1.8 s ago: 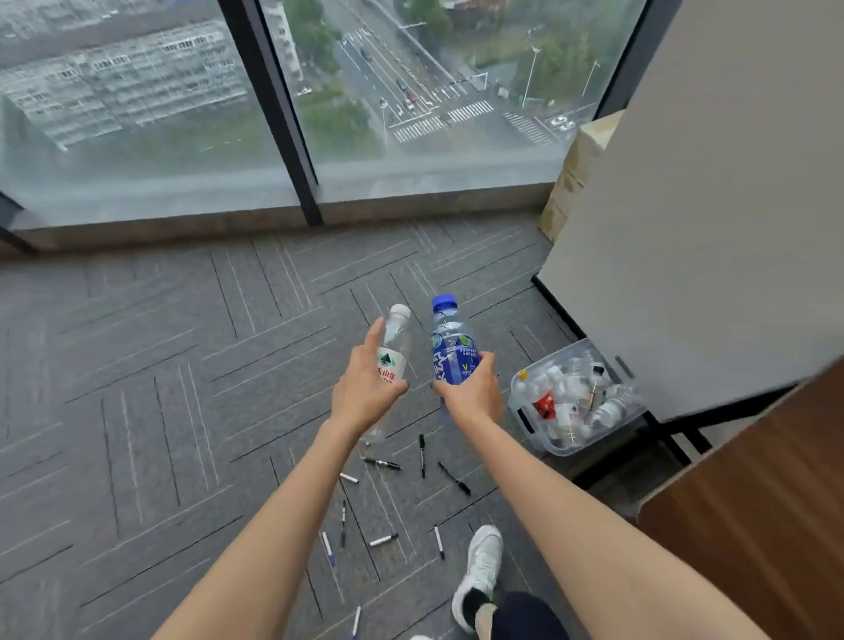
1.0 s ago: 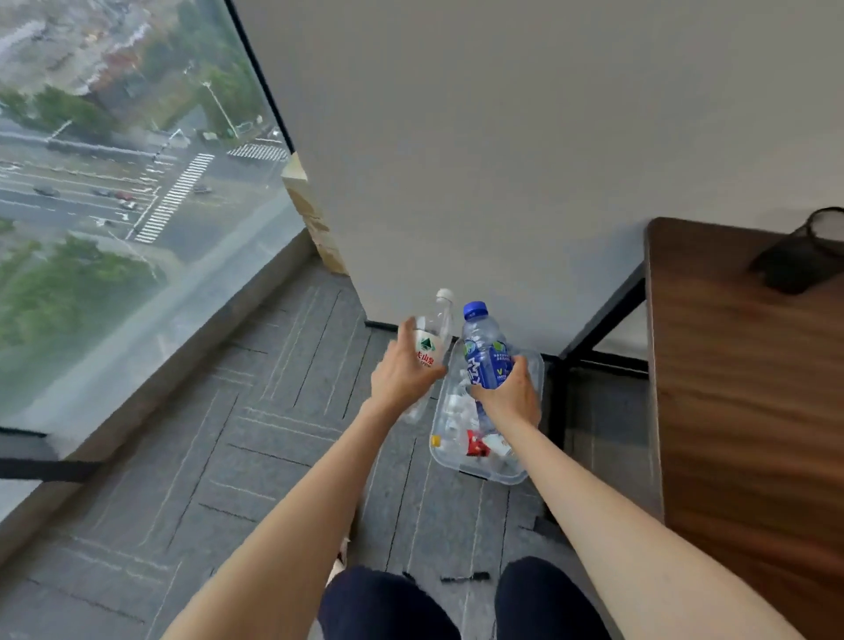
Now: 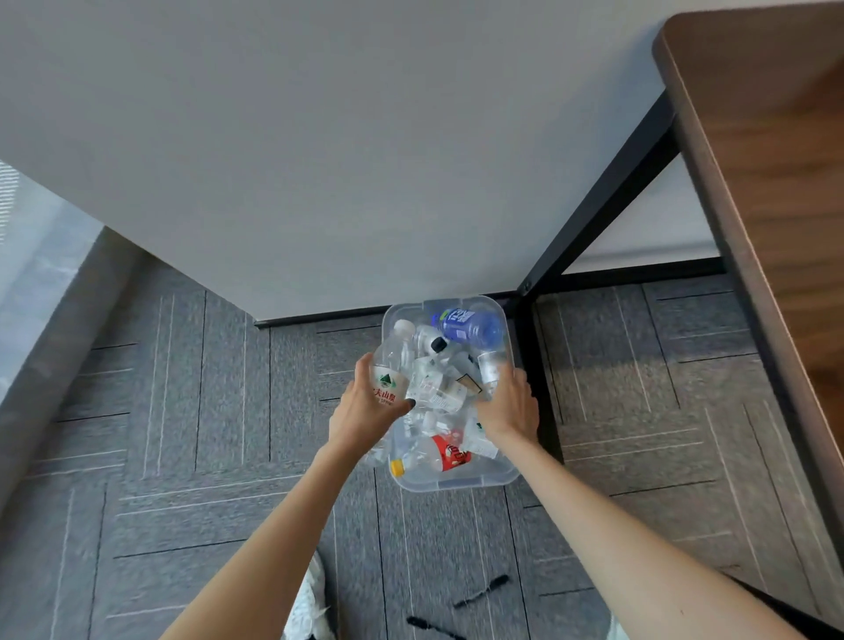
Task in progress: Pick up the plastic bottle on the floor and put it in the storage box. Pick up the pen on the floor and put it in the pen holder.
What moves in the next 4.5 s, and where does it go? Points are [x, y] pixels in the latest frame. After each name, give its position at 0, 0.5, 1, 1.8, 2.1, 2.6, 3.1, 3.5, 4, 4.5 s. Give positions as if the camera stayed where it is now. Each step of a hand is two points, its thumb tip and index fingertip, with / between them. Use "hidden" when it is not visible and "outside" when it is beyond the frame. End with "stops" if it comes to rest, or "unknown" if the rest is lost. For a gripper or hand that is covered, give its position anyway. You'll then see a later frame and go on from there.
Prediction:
clear bottle with white cap: [388, 380] [420, 341] [430, 344] [430, 344] [430, 344] [430, 344] [430, 344] [430, 344] hidden hidden
left hand: [415, 402]/[373, 354] [451, 355]/[398, 314] [418, 401]/[411, 380] outside/[504, 634] outside unknown
right hand: [478, 397]/[495, 368] [493, 412]/[497, 394] [474, 435]/[474, 418] [566, 607]/[547, 607] outside unknown

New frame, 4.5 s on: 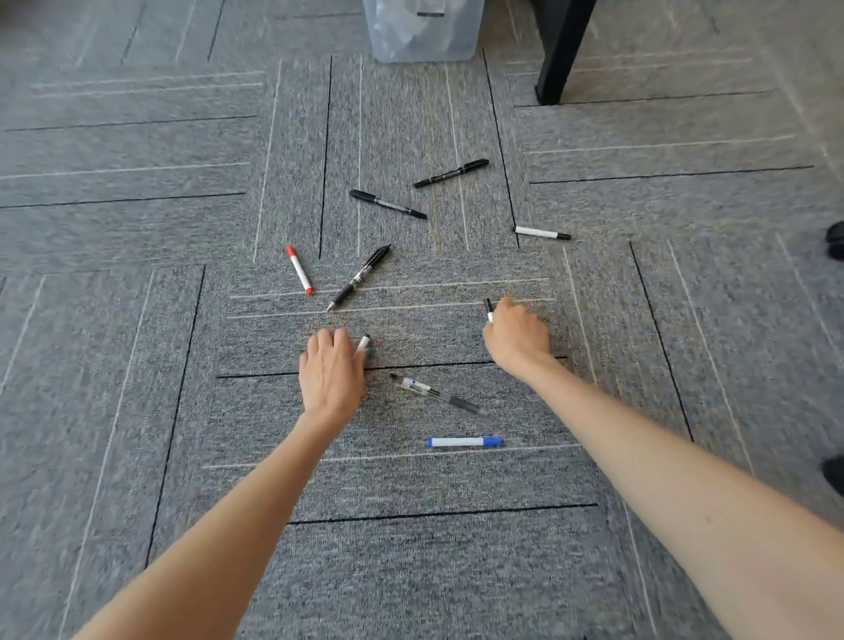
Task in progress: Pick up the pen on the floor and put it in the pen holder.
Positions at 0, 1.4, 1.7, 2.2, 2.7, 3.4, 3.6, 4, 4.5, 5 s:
white marker with red cap: [299, 269] [299, 269] [299, 269] [299, 269] [299, 269] [299, 269] [311, 263] [334, 252] [383, 214] [388, 200]
black click pen: [359, 277] [359, 277] [359, 277] [359, 277] [359, 277] [350, 263] [292, 248] [288, 253] [347, 212] [379, 197]
white marker with black cap: [360, 347] [474, 369] [407, 359] [332, 385] [363, 301] [353, 259] [291, 245] hidden hidden hidden
white marker with black cap: [491, 315] [593, 399] [495, 364] [445, 415] [441, 308] [417, 278] [397, 267] [373, 239] [418, 200] [460, 216]
clear pen with grey cap: [434, 393] [482, 363] [418, 352] [346, 373] [370, 302] [361, 260] [297, 243] [284, 253] [343, 216] [374, 197]
white marker with blue cap: hidden [592, 435] [495, 369] [440, 424] [440, 313] hidden hidden hidden hidden hidden
white marker with blue cap: [464, 442] [464, 442] [464, 442] [464, 397] [464, 350] hidden hidden hidden [422, 201] [468, 215]
left hand: [364, 342]/[346, 348] [468, 371]/[463, 376] [406, 371]/[408, 370] [330, 409]/[336, 371] [368, 312]/[362, 309] [357, 265]/[343, 271] [300, 251]/[294, 266] [310, 259]/[279, 274] [366, 212]/[345, 238] [381, 210]/[374, 220]
right hand: [498, 322]/[510, 305] [595, 414]/[601, 417] [502, 387]/[500, 369] [449, 436]/[460, 431] [438, 318]/[453, 325] [412, 284]/[421, 297] [391, 275]/[395, 281] [375, 246]/[380, 239] [422, 208]/[430, 199] [467, 223]/[475, 208]

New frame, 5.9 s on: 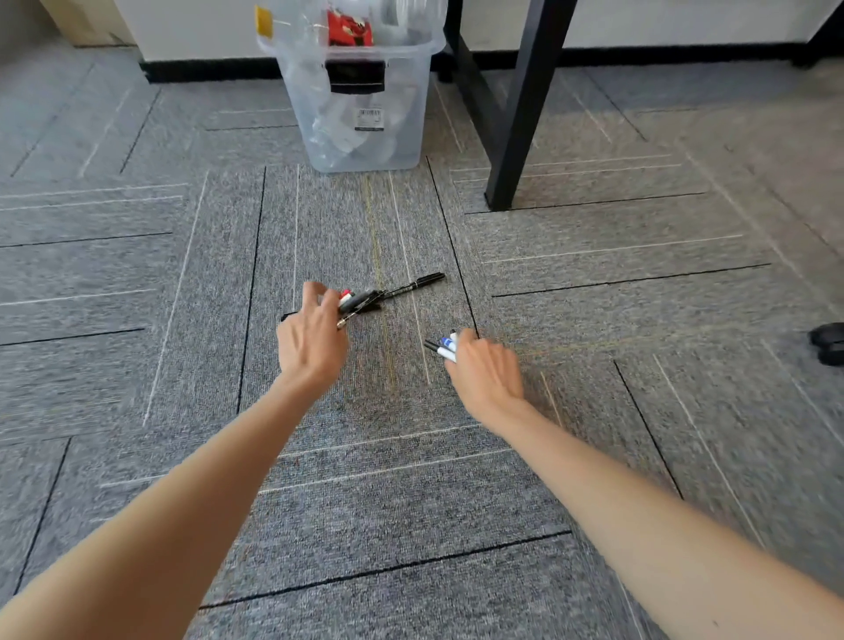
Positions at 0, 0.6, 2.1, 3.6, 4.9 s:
white marker with red cap: [338, 300] [329, 335] hidden hidden outside
black click pen: [356, 307] [342, 329] hidden hidden outside
black twin-tip marker with grey label: [332, 311] [334, 326] hidden hidden outside
black twin-tip marker: [409, 286] [401, 278] hidden hidden outside
white marker with black cap: [444, 352] [410, 295] hidden hidden hidden
clear pen with grey cap: [350, 303] [333, 323] hidden hidden outside
white marker with blue cap: [450, 343] [410, 285] hidden hidden hidden
left hand: [333, 325]/[333, 302] [334, 342]/[320, 345] unknown
right hand: [460, 352]/[469, 337] [429, 303]/[430, 281] unknown

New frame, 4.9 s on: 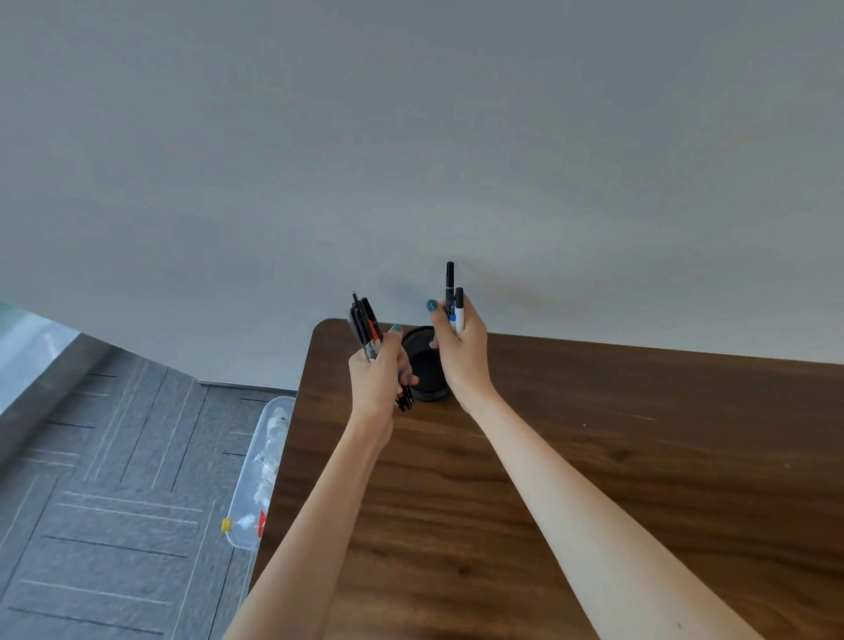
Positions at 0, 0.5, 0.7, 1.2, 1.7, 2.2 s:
white marker with red cap: [373, 333] [351, 342] [344, 341] [375, 331] [416, 359] [403, 376]
black click pen: [364, 330] [341, 341] [332, 338] [367, 334] [405, 365] [393, 381]
black twin-tip marker with grey label: [390, 372] [375, 379] [370, 375] [376, 337] hidden hidden
black twin-tip marker: [450, 303] [414, 307] [420, 317] [436, 342] [436, 342] [434, 354]
clear pen with grey cap: [365, 343] [341, 351] [335, 351] [360, 335] [403, 360] [397, 360]
white marker with blue cap: [455, 319] [421, 311] [409, 358] [409, 358] [418, 372] [426, 385]
left hand: [400, 333]/[393, 361] [381, 338]/[373, 371] [372, 333]/[368, 367] [388, 314]/[406, 328] [447, 367]/[400, 310] [436, 405]/[409, 357]
right hand: [431, 303]/[434, 311] [392, 306]/[403, 323] [397, 323]/[404, 324] [455, 336]/[447, 328] [455, 339]/[439, 332] [448, 373]/[437, 354]

